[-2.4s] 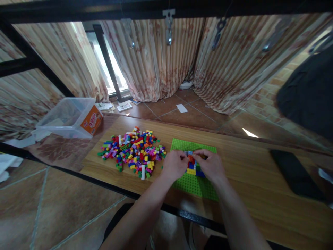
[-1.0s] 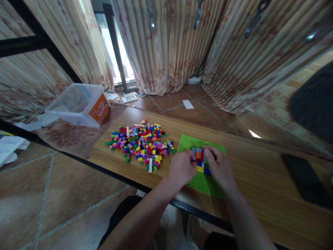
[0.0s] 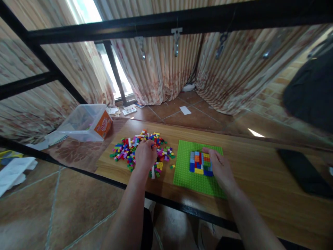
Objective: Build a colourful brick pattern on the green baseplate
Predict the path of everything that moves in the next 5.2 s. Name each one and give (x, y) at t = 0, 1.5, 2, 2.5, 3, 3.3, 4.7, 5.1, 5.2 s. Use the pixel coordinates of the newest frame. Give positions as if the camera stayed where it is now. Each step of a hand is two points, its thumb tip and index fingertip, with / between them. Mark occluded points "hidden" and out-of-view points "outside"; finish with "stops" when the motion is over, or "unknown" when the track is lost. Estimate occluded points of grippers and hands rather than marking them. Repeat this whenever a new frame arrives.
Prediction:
small orange brick: hidden (195, 162) (203, 166) (207, 168) hidden hidden hidden hidden hidden
left hand: (153, 147)/(155, 145) (195, 163)/(198, 164) (201, 167)/(204, 168) (209, 168)/(212, 170) (207, 170)/(208, 169) (209, 172)/(208, 169) unknown
right hand: (210, 151)/(201, 151) (211, 151)/(206, 149) (213, 151)/(208, 148) (217, 152)/(211, 150) (211, 160)/(208, 157) (212, 159)/(208, 158) (195, 157)/(195, 153) stops

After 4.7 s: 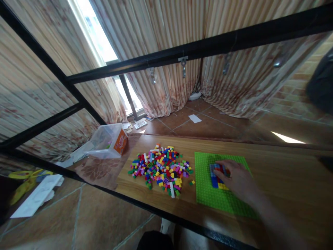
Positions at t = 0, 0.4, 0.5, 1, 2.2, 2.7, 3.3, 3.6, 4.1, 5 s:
dark blue brick: hidden hidden hidden hidden (185, 176) (202, 175) (199, 179) (211, 171) (229, 168) (217, 166)
right hand: (216, 169)/(216, 165) (216, 171)/(217, 167) (216, 171)/(217, 167) (215, 172)/(218, 167) (197, 178)/(191, 166) (198, 180)/(197, 173) (196, 182)/(197, 178) (212, 171)/(210, 161) (226, 168)/(226, 165) (215, 165)/(213, 162)

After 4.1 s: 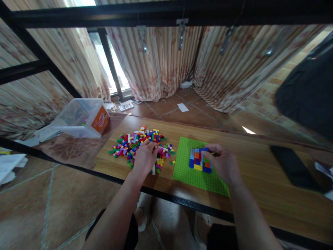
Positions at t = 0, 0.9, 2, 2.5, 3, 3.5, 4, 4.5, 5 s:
dark blue brick: (205, 150) (195, 148) (193, 151) (193, 151) (193, 155) (193, 154) stops
left hand: (157, 148)/(158, 148) (153, 147)/(156, 147) (179, 160)/(181, 147) (191, 166)/(186, 143) (193, 168)/(189, 145) (194, 170)/(189, 145) (195, 168)/(188, 145) (194, 168)/(188, 144) (191, 163)/(189, 141)
right hand: (202, 151)/(203, 149) (194, 148)/(192, 146) (189, 151)/(193, 150) (198, 147)/(194, 146) (194, 149)/(192, 148) (193, 150)/(192, 149) (203, 146)/(197, 144) (202, 147)/(196, 147) (200, 149)/(195, 150)

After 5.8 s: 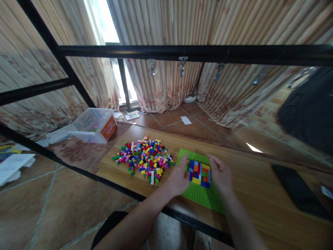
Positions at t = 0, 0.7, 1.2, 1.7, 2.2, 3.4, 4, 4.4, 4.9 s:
long white brick: (152, 178) (152, 178) (153, 181) (156, 172) hidden hidden (157, 170) stops
small lilac brick: hidden hidden hidden (128, 147) (132, 146) (178, 162) (192, 172) (202, 176) (203, 175)
left hand: (188, 174)/(188, 153) (145, 145)/(140, 136) (136, 145)/(134, 137) (134, 145)/(132, 137) (137, 146)/(135, 139) (181, 164)/(183, 163) (192, 176)/(195, 174) (201, 178)/(202, 178) (202, 178)/(204, 177)
right hand: (210, 158)/(205, 155) (170, 170)/(167, 166) (145, 184)/(147, 175) (157, 176)/(158, 169) (147, 169)/(149, 169) (184, 165)/(183, 161) (218, 160)/(215, 159) (222, 161)/(218, 160) (222, 162)/(217, 161)

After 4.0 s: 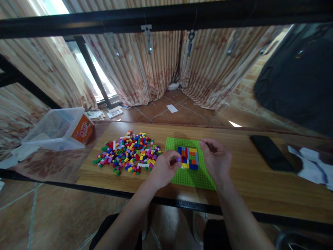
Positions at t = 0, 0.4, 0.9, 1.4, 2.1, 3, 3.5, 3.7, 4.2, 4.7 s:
small lilac brick: (179, 160) (189, 161) stops
left hand: (180, 163)/(182, 161) (189, 163)/(190, 163) (190, 163)/(192, 162) (188, 163)/(190, 156) (190, 162)/(191, 165) (184, 158)/(187, 160) (162, 148)/(166, 150) (146, 144)/(149, 143) (141, 156)/(149, 151) (143, 155)/(149, 154)
right hand: (202, 143)/(199, 142) (206, 143)/(202, 143) (206, 144)/(202, 144) (195, 157)/(196, 155) (193, 158)/(197, 154) (195, 152)/(197, 152) (189, 154)/(197, 151) (189, 155)/(197, 152) (193, 148)/(198, 147) (193, 149)/(197, 148)

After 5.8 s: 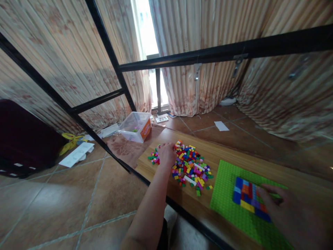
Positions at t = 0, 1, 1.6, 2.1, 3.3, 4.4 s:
small orange brick: hidden (242, 191) (251, 198) (267, 213) (247, 200) (249, 197)
left hand: (174, 148)/(176, 147) (241, 192)/(248, 193) (251, 202)/(253, 202) (267, 217)/(269, 213) (247, 203)/(247, 201) (247, 198)/(252, 184)
right hand: (260, 188)/(261, 191) (275, 187)/(269, 185) (279, 189)/(271, 186) (282, 191)/(274, 186) (277, 191)/(268, 187) (257, 197)/(261, 183)

